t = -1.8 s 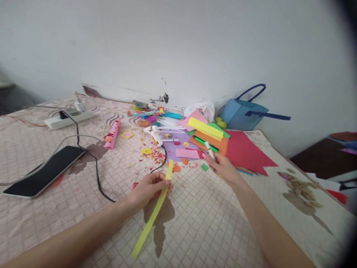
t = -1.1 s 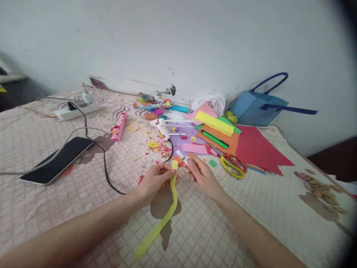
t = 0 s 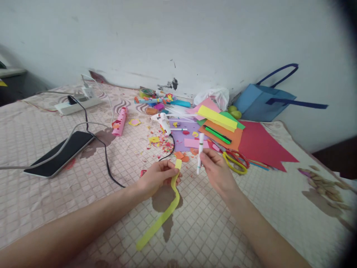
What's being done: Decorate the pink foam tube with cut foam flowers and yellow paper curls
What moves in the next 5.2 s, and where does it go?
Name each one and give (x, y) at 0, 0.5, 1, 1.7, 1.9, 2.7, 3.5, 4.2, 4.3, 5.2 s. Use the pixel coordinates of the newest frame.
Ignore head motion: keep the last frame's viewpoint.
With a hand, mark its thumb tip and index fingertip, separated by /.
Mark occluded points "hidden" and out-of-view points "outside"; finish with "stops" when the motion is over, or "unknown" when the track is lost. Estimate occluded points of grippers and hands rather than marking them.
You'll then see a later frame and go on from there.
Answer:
yellow paper strip: (169, 211) (167, 213) (160, 210) (161, 211) (160, 213) (160, 216) (161, 216) (164, 214) stops
white marker pen: (200, 153) (180, 164) (175, 165) (176, 165) (176, 165) (175, 165) (174, 165) (172, 167) stops
left hand: (183, 170)/(175, 171) (182, 170)/(177, 171) (180, 169)/(180, 170) (180, 169)/(178, 171) (181, 170)/(179, 173) (180, 170)/(177, 174) stops
right hand: (201, 154)/(198, 154) (191, 166)/(184, 162) (184, 170)/(182, 162) (184, 172)/(176, 166) (183, 170)/(178, 164) (183, 171)/(178, 168) (182, 171)/(178, 171) (181, 171)/(175, 170) stops

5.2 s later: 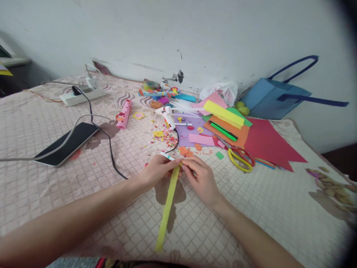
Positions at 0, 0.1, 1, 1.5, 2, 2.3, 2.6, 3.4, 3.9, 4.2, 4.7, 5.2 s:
yellow paper strip: (168, 205) (168, 206) (171, 199) (169, 197) (165, 192) (174, 194) (167, 190) (170, 187) (170, 186) (171, 184) (170, 183) (173, 180)

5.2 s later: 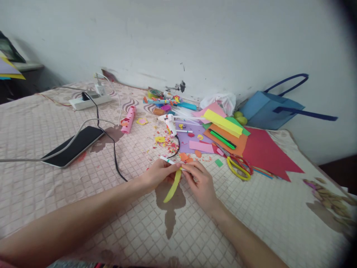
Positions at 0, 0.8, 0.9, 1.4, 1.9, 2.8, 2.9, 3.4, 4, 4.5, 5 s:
yellow paper strip: (175, 185) (175, 182) (175, 181) (175, 180) (175, 179) (176, 176) (176, 176) (177, 174) (177, 172) (178, 170) (180, 168)

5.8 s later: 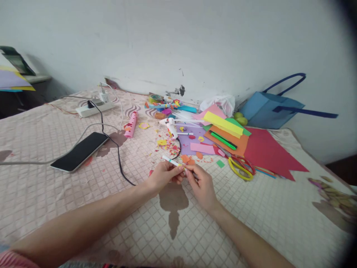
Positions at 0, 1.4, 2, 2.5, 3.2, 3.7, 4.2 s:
yellow paper strip: (182, 167) (178, 166) (182, 172) (189, 148) (194, 152) (191, 157) hidden
white marker pen: (178, 165) (211, 156) (220, 162) stops
left hand: (187, 168)/(185, 175) (186, 171)/(181, 175) (185, 174)/(185, 177) (189, 143)/(184, 148) (193, 131)/(191, 136) (195, 133)/(189, 138) (166, 126)/(170, 120)
right hand: (188, 172)/(182, 170) (218, 159)/(218, 156) (190, 174)/(188, 166) (209, 161)/(205, 158) (217, 148)/(210, 147) (195, 138)/(193, 130) (210, 140)/(206, 129)

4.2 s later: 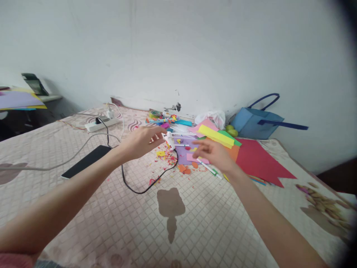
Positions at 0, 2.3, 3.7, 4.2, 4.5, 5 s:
yellow paper strip: hidden (202, 168) (170, 168) (164, 152) (156, 153) (141, 159)
decorated pink foam tube: (136, 130) hidden (156, 170) stops
right hand: (198, 148)/(195, 140) (193, 149)/(191, 140) (166, 148)/(169, 148) (163, 138)/(165, 138) (166, 138)/(165, 136) (178, 148)/(178, 149)

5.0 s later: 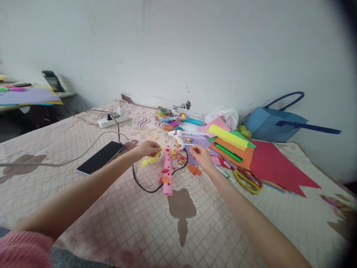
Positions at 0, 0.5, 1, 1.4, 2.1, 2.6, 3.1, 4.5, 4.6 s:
right hand: (189, 149)/(189, 150) (176, 143)/(178, 142) (178, 139)/(180, 142) (184, 145)/(187, 149) (182, 152)/(180, 151) (181, 154)/(180, 154) (181, 153)/(179, 152) (182, 154)/(183, 156) (182, 154)/(183, 156)

